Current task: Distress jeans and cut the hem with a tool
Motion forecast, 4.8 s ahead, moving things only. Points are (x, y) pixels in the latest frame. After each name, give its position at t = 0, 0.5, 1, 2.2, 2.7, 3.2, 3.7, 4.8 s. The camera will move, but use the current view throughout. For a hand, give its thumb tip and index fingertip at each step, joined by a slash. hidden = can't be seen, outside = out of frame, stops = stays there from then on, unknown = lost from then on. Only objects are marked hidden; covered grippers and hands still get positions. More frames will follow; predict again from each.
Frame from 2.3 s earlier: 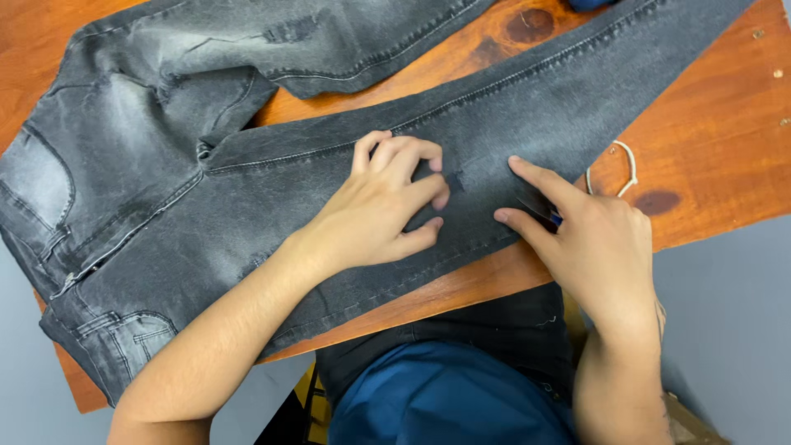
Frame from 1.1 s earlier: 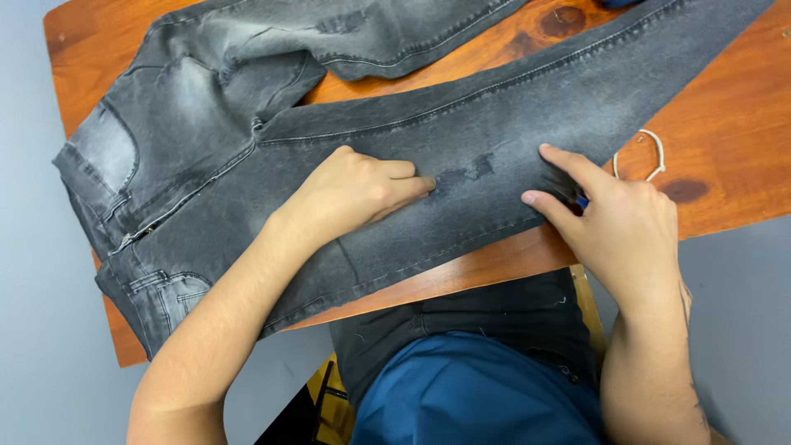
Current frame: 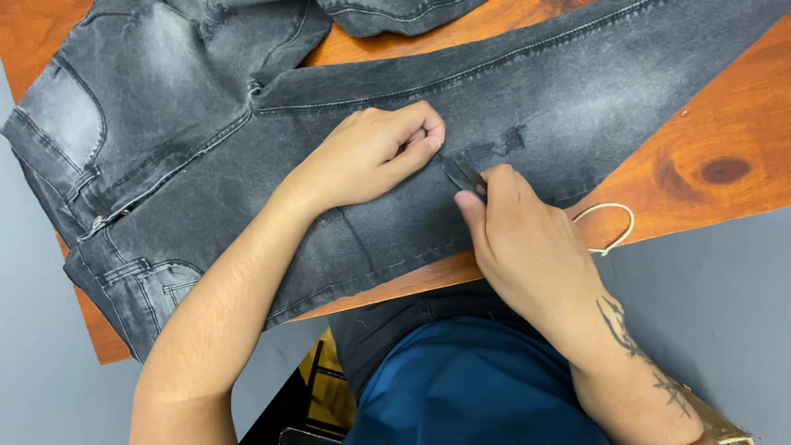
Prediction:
blue thread snips with cord loop: (471, 180) (459, 173) (458, 170) hidden (639, 263) (497, 290) (357, 194) (381, 190)
left hand: (436, 147)/(431, 154) (434, 147)/(431, 155) (435, 147)/(432, 152) (702, 372)/(730, 377) (343, 216)/(333, 186) (323, 200)/(320, 205) (315, 193)/(326, 193) (298, 194)/(304, 195)
right hand: (466, 206)/(490, 208) (450, 185)/(482, 196) (452, 181)/(479, 194) unknown

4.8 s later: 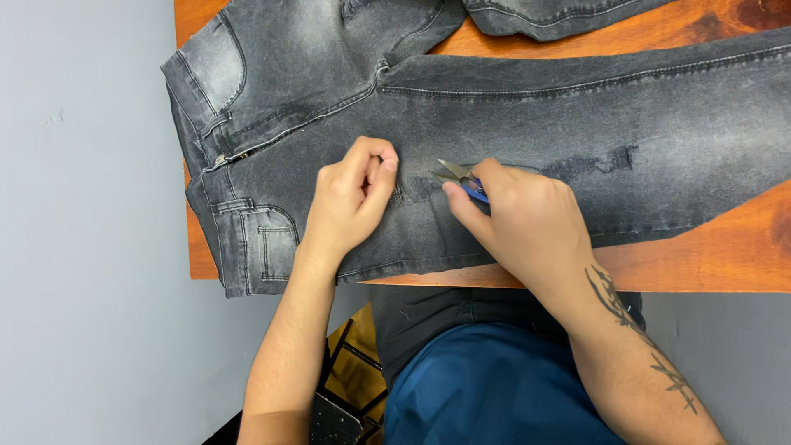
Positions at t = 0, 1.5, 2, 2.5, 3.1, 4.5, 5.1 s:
blue thread snips with cord loop: (467, 182) (442, 183) (622, 244) (780, 296) (597, 300) (491, 205) (459, 202)
left hand: (388, 169)/(394, 170) (400, 181)/(405, 180) (756, 404)/(789, 433) (464, 241)/(447, 213) (412, 211)/(411, 212) (437, 211)/(435, 197) (421, 204)/(424, 206)
right hand: (455, 192)/(481, 196) (437, 193)/(456, 202) unknown

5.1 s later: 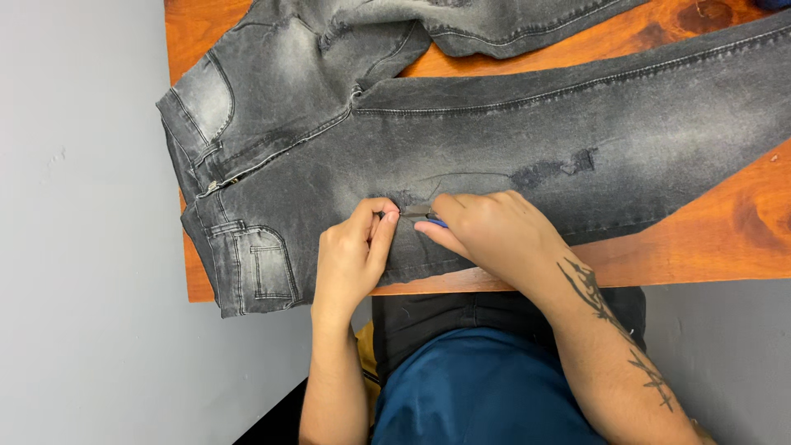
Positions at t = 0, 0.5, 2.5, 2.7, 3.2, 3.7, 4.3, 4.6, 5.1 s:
blue thread snips with cord loop: (428, 216) (440, 220) (789, 334) (746, 327) (675, 304) (606, 276) (580, 271) (609, 229) (673, 135)
left hand: (392, 221)/(396, 222) (390, 219)/(393, 222) (453, 260)/(434, 232) (392, 232)/(381, 208) (369, 261)/(371, 234) (358, 234)/(353, 222) (345, 240)/(357, 222) (351, 178)/(348, 135) (409, 107)/(395, 113)
right hand: (431, 232)/(452, 226) (435, 237)/(450, 223) (769, 349)/(743, 339) (733, 338)/(718, 328) (670, 310)/(654, 302) (603, 290)/(593, 281) (573, 288)/(571, 272) (579, 237)/(596, 223) (627, 168)/(695, 70)

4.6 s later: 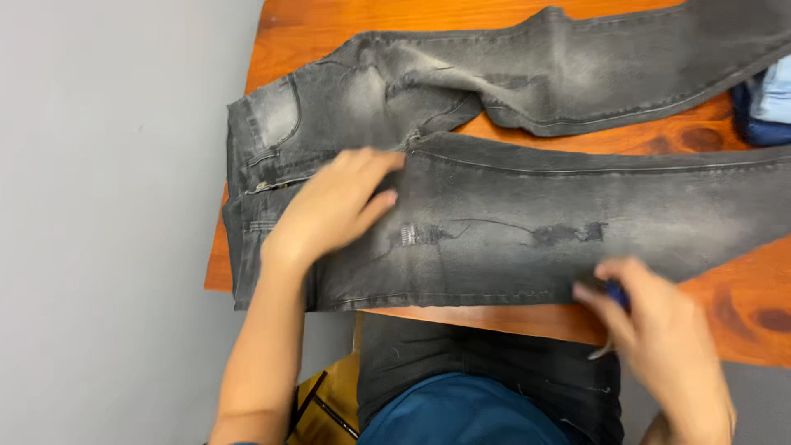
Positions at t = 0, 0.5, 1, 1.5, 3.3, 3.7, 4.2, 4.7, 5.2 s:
dark grey distressed jeans: (455, 173) (466, 165) (464, 159) (464, 159) (486, 109) (484, 180) (480, 167) stops
blue thread snips with cord loop: (614, 293) (677, 223) (718, 232) (719, 237) hidden outside (537, 122) (566, 126) (562, 119)
left hand: (398, 201)/(402, 166) (456, 154)/(440, 157) (505, 275)/(542, 217) (516, 259)/(521, 230) (425, 122)/(444, 97) (441, 186)/(458, 184) (497, 156)/(478, 98) (509, 149)/(511, 123) (497, 115)/(496, 113)
right hand: (586, 296)/(602, 287) (637, 242)/(698, 175) (658, 250)/(737, 194) (661, 245)/(728, 201) unknown

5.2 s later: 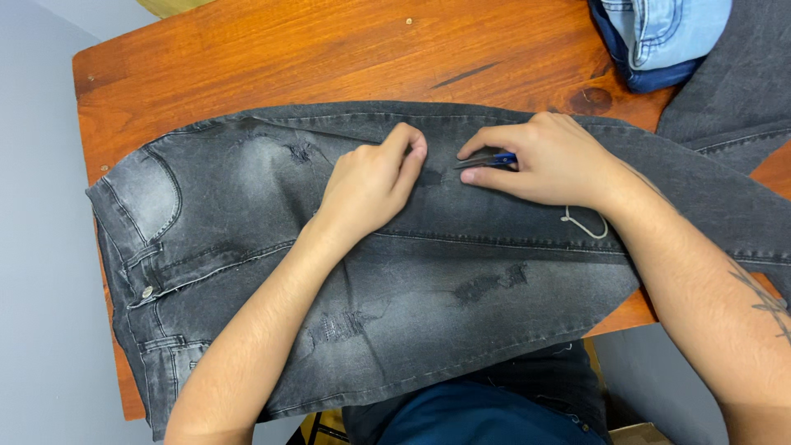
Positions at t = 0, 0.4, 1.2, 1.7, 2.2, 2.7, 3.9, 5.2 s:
dark grey distressed jeans: (408, 245) (408, 245) (408, 245) (408, 245) (408, 245) (383, 228) stops
blue thread snips with cord loop: (491, 161) (489, 156) (462, 169) (504, 131) (545, 102) (516, 49) (359, 92) (361, 130)
left hand: (420, 162)/(418, 157) (425, 177)/(429, 174) (422, 167)/(426, 165) (427, 163)/(427, 164) outside (345, 238)/(377, 213) (338, 164)/(340, 156) (312, 164)/(311, 167)
right hand: (469, 181)/(464, 164) (471, 175)/(468, 165) (457, 178)/(491, 176) (498, 138)/(541, 141) (513, 115)/(546, 100) (509, 76)/(550, 48) (349, 120)/(344, 77) (359, 151)/(397, 125)

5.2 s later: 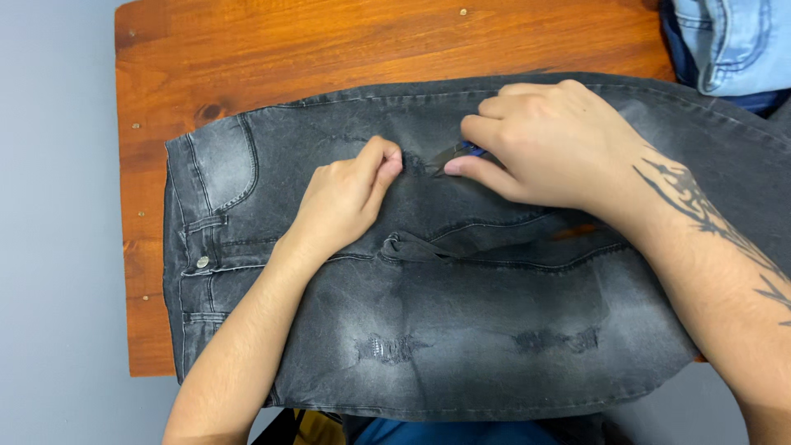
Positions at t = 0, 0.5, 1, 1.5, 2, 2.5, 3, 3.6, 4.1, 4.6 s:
blue thread snips with cord loop: (460, 152) (456, 162) (463, 142) (490, 120) (505, 122) (510, 133) (456, 141) (459, 139) (483, 117) (485, 104)
left hand: (394, 171)/(391, 171) (212, 259)/(220, 306) outside outside (419, 173)/(414, 145) (400, 155)/(398, 166) (401, 150)/(398, 159) (398, 143)/(396, 155) (501, 282)/(494, 293) outside
right hand: (452, 174)/(499, 156) (449, 181)/(488, 164) (457, 154)/(478, 152) (462, 116)/(496, 145) (475, 112)/(487, 146) (483, 130)/(499, 158) (436, 157)/(479, 151) (438, 154)/(484, 150) (454, 126)/(485, 133) (453, 115)/(474, 119)

